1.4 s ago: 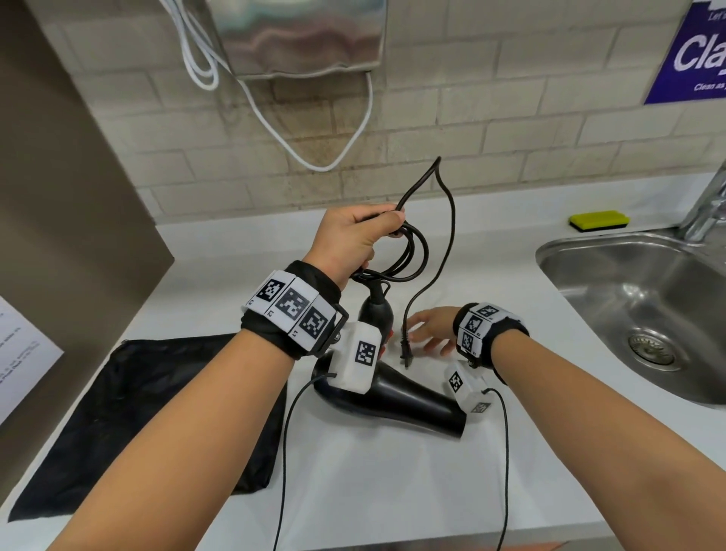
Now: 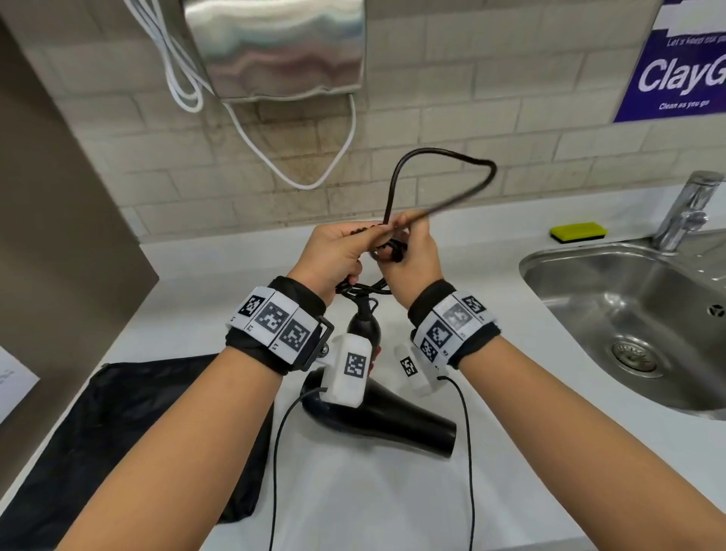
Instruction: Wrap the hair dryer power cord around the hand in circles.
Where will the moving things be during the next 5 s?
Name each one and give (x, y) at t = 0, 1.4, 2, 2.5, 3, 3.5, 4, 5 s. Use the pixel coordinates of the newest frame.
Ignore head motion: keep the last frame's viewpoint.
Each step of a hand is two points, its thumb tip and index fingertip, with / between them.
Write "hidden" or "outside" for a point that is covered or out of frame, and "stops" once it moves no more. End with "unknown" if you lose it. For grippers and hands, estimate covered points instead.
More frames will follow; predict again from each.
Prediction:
black hair dryer: (369, 407) (368, 392) (364, 390) (363, 393) (365, 392) (361, 392) (367, 395) (368, 399)
black power cord with plug: (380, 250) (366, 250) (367, 250) (355, 256) (370, 260) (364, 259) (381, 264) (369, 255)
left hand: (385, 228)/(392, 229) (355, 206)/(370, 212) (360, 209)/(367, 200) (362, 206)/(375, 213) (377, 223)/(384, 224) (372, 226)/(374, 228) (403, 241)/(411, 229) (364, 224)/(370, 220)
right hand: (380, 249)/(390, 226) (378, 250)/(389, 251) (396, 204)/(393, 179) (359, 254)/(380, 258) (365, 268)/(361, 256) (401, 232)/(403, 245) (406, 193)/(406, 202) (443, 309)/(442, 309)

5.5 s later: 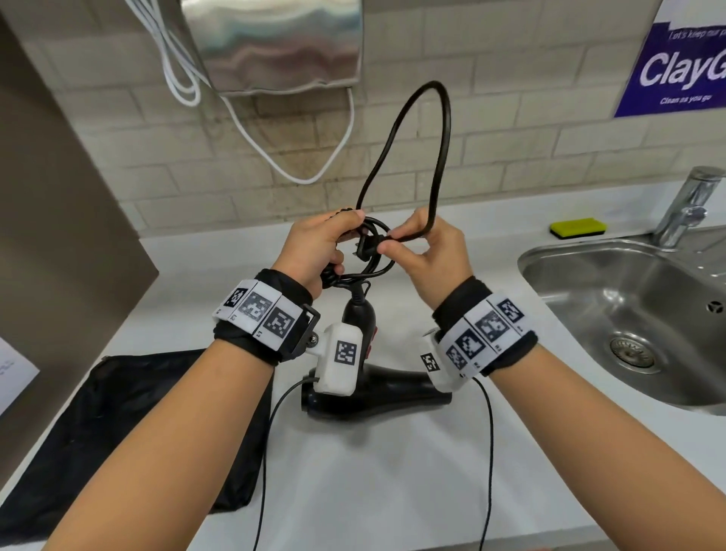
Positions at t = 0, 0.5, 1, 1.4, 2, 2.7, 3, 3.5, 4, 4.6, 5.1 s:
black power cord with plug: (363, 250) (362, 249) (364, 248) (375, 248) (373, 251) (369, 257) (374, 258) (369, 256) (386, 256) (357, 244) (360, 243)
left hand: (359, 213)/(363, 219) (378, 218)/(380, 226) (357, 206)/(363, 212) (372, 210)/(379, 213) (369, 211)/(382, 213) (381, 215)/(385, 223) (379, 220)/(387, 224) (375, 218)/(384, 218) (401, 218)/(406, 219) (351, 198)/(354, 198) (358, 197)/(360, 204)
right hand: (374, 244)/(393, 237) (378, 244)/(382, 215) (440, 252)/(443, 267) (440, 310)/(437, 317) (376, 222)/(376, 206) (365, 237)/(354, 220) (365, 247)/(355, 261) (402, 215)/(386, 251) (408, 183)/(407, 195) (437, 284)/(431, 287) (424, 193)/(429, 190)

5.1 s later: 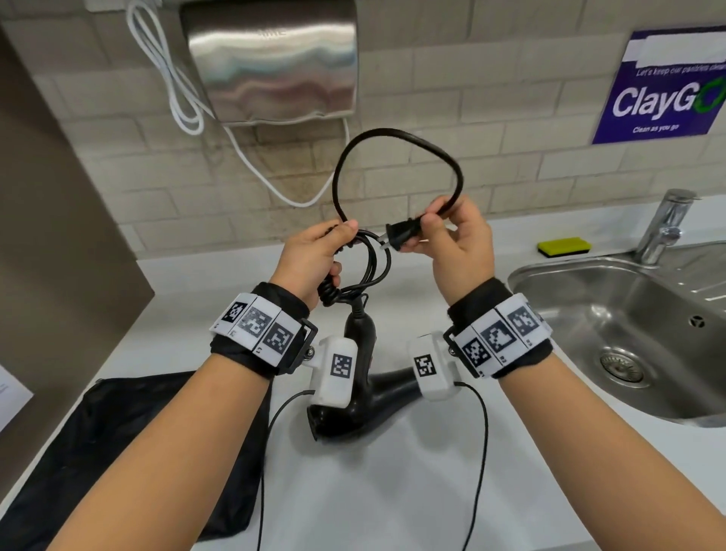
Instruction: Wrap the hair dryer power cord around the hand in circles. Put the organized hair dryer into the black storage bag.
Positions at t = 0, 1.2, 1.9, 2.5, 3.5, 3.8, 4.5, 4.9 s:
black power cord with plug: (357, 265) (357, 266) (369, 274) (371, 270) (367, 271) (363, 266) (366, 277) (358, 265)
left hand: (356, 221)/(357, 228) (345, 228)/(353, 234) (369, 228)/(380, 226) (379, 247)/(387, 237) (376, 233)/(379, 237) (362, 228)/(369, 219) (382, 237)/(391, 241) (355, 222)/(367, 228)
right hand: (417, 218)/(422, 215) (422, 297)/(413, 310) (370, 255)/(386, 245) (366, 270)/(379, 269) (417, 233)/(417, 247) (421, 302)/(420, 302) (379, 259)/(388, 233) (418, 267)/(418, 286)

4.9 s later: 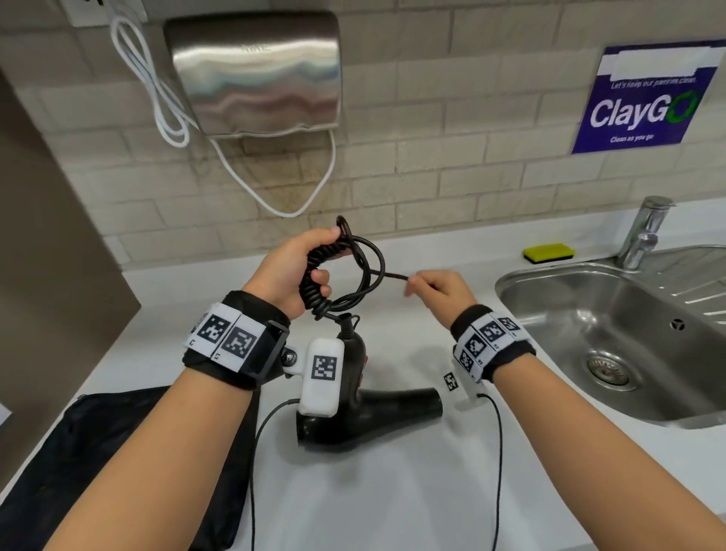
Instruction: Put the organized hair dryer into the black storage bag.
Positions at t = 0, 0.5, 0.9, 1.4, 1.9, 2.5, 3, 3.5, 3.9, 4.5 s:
black power cord with plug: (343, 275) (358, 280) (357, 290) (355, 284) (371, 275) (348, 278) (345, 277) (347, 281) (353, 279) (359, 281)
left hand: (338, 233)/(350, 239) (358, 231)/(367, 227) (362, 238)/(371, 241) (358, 243)/(364, 238) (388, 253)/(390, 238) (352, 241)/(356, 237) (353, 235)/(357, 228) (370, 260)/(378, 238) (356, 248)/(362, 240) (371, 259)/(369, 237)
right hand: (403, 276)/(402, 294) (374, 220)/(365, 222) (347, 263)/(369, 239) (394, 250)/(385, 269) (406, 207)/(400, 217) (433, 266)/(421, 272) (368, 263)/(375, 256) (358, 273)/(346, 221) (388, 258)/(381, 289) (413, 208)/(405, 217)

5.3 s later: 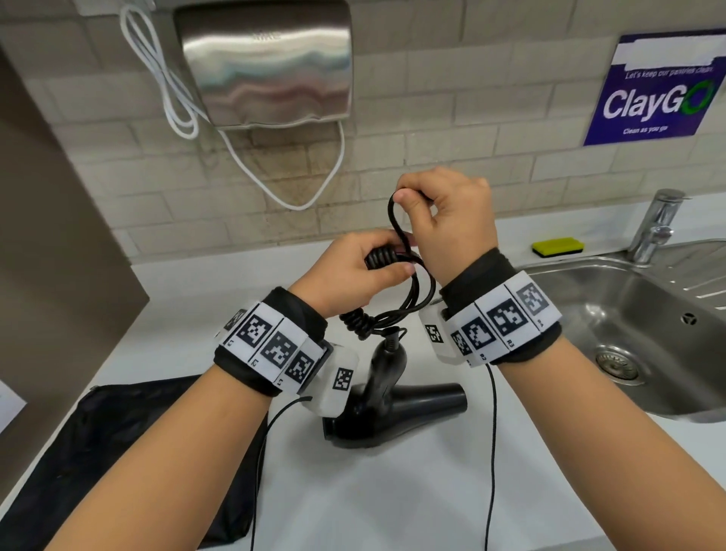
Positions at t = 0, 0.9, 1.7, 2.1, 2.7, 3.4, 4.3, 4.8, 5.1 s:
black hair dryer: (381, 409) (377, 401) (385, 415) (390, 419) (387, 419) (390, 379) (397, 342) (397, 339) (392, 338)
black power cord with plug: (389, 290) (361, 284) (360, 282) (372, 295) (352, 298) (341, 307) (335, 417) (335, 412) (328, 412)
left hand: (409, 262)/(416, 248) (366, 221)/(386, 229) (371, 245)/(371, 239) (386, 257)/(396, 231) (361, 251)/(370, 256) (355, 252)/(362, 252) (335, 438)/(352, 395) (330, 435)/(317, 393) (329, 433)/(317, 398)
right hand: (399, 182)/(390, 191) (368, 256)/(369, 249) (398, 269)/(387, 274) (409, 226)/(397, 235) (411, 266)/(411, 246) (423, 413)/(427, 380) (435, 382)/(438, 355) (436, 381)/(433, 345) (419, 366)/(419, 335)

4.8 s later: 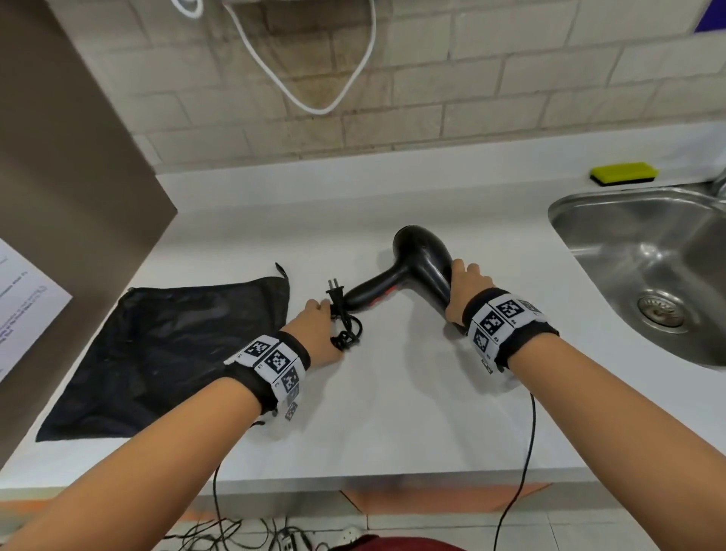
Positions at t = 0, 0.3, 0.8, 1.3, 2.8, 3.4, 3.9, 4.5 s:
black power cord with plug: (345, 328) (337, 327) (289, 329) (289, 329) (289, 329) (289, 329) (289, 329) (320, 333)
black storage bag: (172, 352) (172, 352) (181, 345) (160, 334) (172, 259) (170, 266) (205, 264) (212, 269)
left hand: (342, 350)/(333, 311) (341, 347)/(333, 316) (224, 311)/(223, 268) (208, 286)/(213, 274) (207, 283)/(226, 256) (220, 267)/(210, 241) (221, 296)/(187, 261) (227, 296)/(219, 262)
right hand: (454, 309)/(456, 273) (437, 293)/(442, 261) (271, 293)/(277, 280) (257, 294)/(252, 271) (326, 250)/(323, 227) (313, 258)/(301, 235) (324, 275)/(336, 259) (357, 331)/(349, 303)

